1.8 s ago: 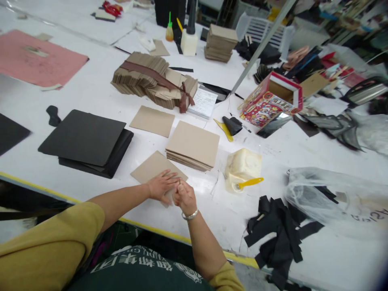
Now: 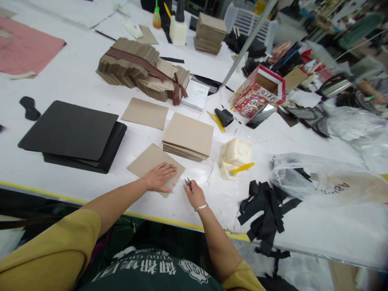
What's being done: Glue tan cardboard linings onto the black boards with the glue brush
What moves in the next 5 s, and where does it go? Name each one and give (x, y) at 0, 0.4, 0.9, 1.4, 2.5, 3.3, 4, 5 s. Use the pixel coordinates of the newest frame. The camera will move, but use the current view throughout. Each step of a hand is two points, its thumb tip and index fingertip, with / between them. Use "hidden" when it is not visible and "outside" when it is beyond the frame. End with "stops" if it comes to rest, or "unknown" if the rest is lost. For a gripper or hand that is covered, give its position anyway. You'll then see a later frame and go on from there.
tan cardboard sheet: (155, 169) (155, 170) (155, 169) (151, 200) (157, 197) (149, 226) (118, 229) hidden
pink thread snips: (189, 184) (200, 182) stops
left hand: (170, 191)/(177, 173) (169, 180)/(177, 173) (175, 184)/(185, 180) (171, 186)/(169, 182) (144, 225)/(140, 221) (113, 268)/(117, 255) outside/(98, 286) unknown
right hand: (186, 185)/(189, 186) (174, 183)/(176, 191) (176, 189)/(177, 191) (178, 191)/(180, 194) (169, 227)/(169, 234) (169, 241)/(164, 229) (147, 278)/(135, 266) unknown

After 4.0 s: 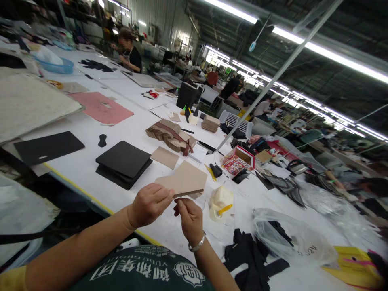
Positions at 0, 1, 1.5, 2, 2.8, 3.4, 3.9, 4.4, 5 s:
tan cardboard sheet: (178, 185) (173, 185) (169, 186) (164, 182) (157, 216) (160, 214) (160, 211) (156, 209) (155, 210)
pink thread snips: (192, 215) (192, 215) (192, 215) (192, 215) (192, 215) (181, 200) (170, 183) (164, 181) (162, 180)
left hand: (170, 199)/(175, 193) (164, 199)/(170, 194) (163, 203)/(168, 197) (160, 202)/(167, 198) (165, 196)/(164, 193) (156, 180)/(157, 181) (157, 177)/(158, 176) (155, 174)/(155, 175) (151, 176)/(152, 175)
right hand: (180, 203)/(174, 205) (173, 201)/(170, 206) (173, 204)/(168, 209) (185, 197)/(178, 196) (192, 197)/(192, 200) unknown

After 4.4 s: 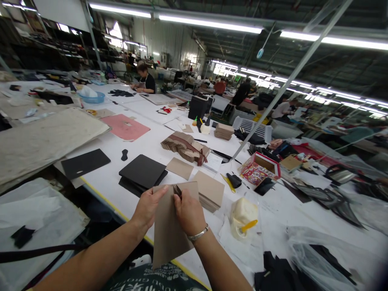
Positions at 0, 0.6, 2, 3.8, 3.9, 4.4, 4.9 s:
tan cardboard sheet: (173, 223) (172, 224) (172, 228) (167, 219) (167, 219) (168, 216) (167, 215)
pink thread snips: (179, 193) (177, 193) (175, 195) (167, 191) (168, 190) (173, 187) (166, 193)
left hand: (171, 187)/(171, 187) (167, 188)/(168, 187) (164, 191)/(164, 191) (160, 191)/(161, 188) (160, 192)/(161, 188) (163, 192)/(164, 185) (161, 191)/(162, 183)
right hand: (177, 196)/(180, 197) (174, 196)/(177, 198) (172, 198)/(176, 199) (167, 193)/(170, 202) (167, 193)/(170, 201) (173, 188)/(171, 196) (169, 196)/(168, 206)

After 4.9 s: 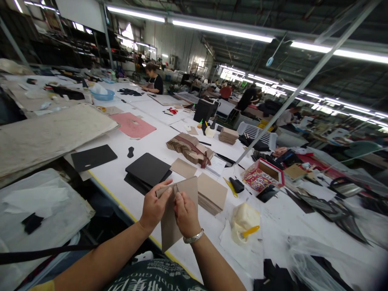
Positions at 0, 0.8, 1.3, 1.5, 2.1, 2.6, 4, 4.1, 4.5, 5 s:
tan cardboard sheet: (176, 213) (173, 208) (174, 208) (176, 208) (179, 213) (182, 223) (173, 208) (172, 209) (165, 220) (168, 224)
pink thread snips: (176, 192) (179, 189) (179, 188) (181, 186) (218, 198) hidden (215, 226) stops
left hand: (171, 189)/(171, 182) (172, 192)/(175, 189) (172, 188)/(173, 187) (173, 185)/(174, 185) (164, 176)/(164, 180) (177, 183)/(176, 185) (177, 197)/(177, 195) (174, 201)/(176, 199) (168, 208)/(170, 206) (176, 210)/(176, 207)
right hand: (178, 194)/(176, 204) (178, 193)/(174, 202) (179, 192)/(172, 197) (182, 189)/(175, 196) (214, 200)/(213, 206) (198, 206)/(198, 194) (190, 199)/(181, 199) (187, 203)/(183, 204) (180, 218)/(182, 217) (186, 213)/(186, 216)

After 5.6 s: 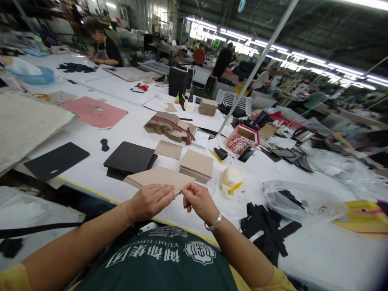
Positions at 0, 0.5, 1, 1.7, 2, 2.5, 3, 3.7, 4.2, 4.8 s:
tan cardboard sheet: (160, 180) (167, 216) (158, 214) (165, 201) (170, 205) stops
pink thread snips: (206, 193) (206, 193) (206, 193) (207, 190) (205, 192) (188, 194) (178, 192) stops
left hand: (167, 202)/(177, 196) (165, 214)/(169, 213) (157, 203)/(158, 204) (173, 181)/(171, 183) (175, 184)/(173, 187) (174, 187)/(171, 190) (172, 188)/(170, 191) stops
right hand: (184, 189)/(183, 195) (179, 214)/(178, 212) (169, 209)/(169, 209) (206, 194)/(208, 192) (206, 195)/(206, 195) (188, 189)/(184, 196) (176, 193)/(178, 198) (174, 192)/(174, 197) stops

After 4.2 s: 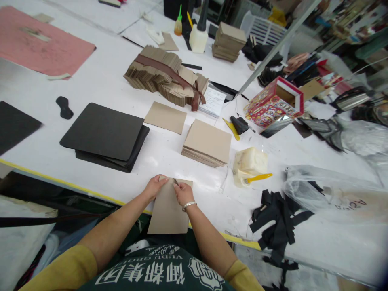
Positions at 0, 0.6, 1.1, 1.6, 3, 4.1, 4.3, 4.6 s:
pink thread snips: (177, 184) (177, 183) (177, 183) (177, 183) (178, 180) (174, 179) (196, 177) (206, 175)
right hand: (174, 184)/(175, 191) (176, 185)/(177, 186) (175, 183)/(176, 188) (175, 183)/(176, 188) (177, 182)/(176, 184) (173, 183)/(172, 183) (191, 178)/(192, 180) (202, 179)/(204, 174)

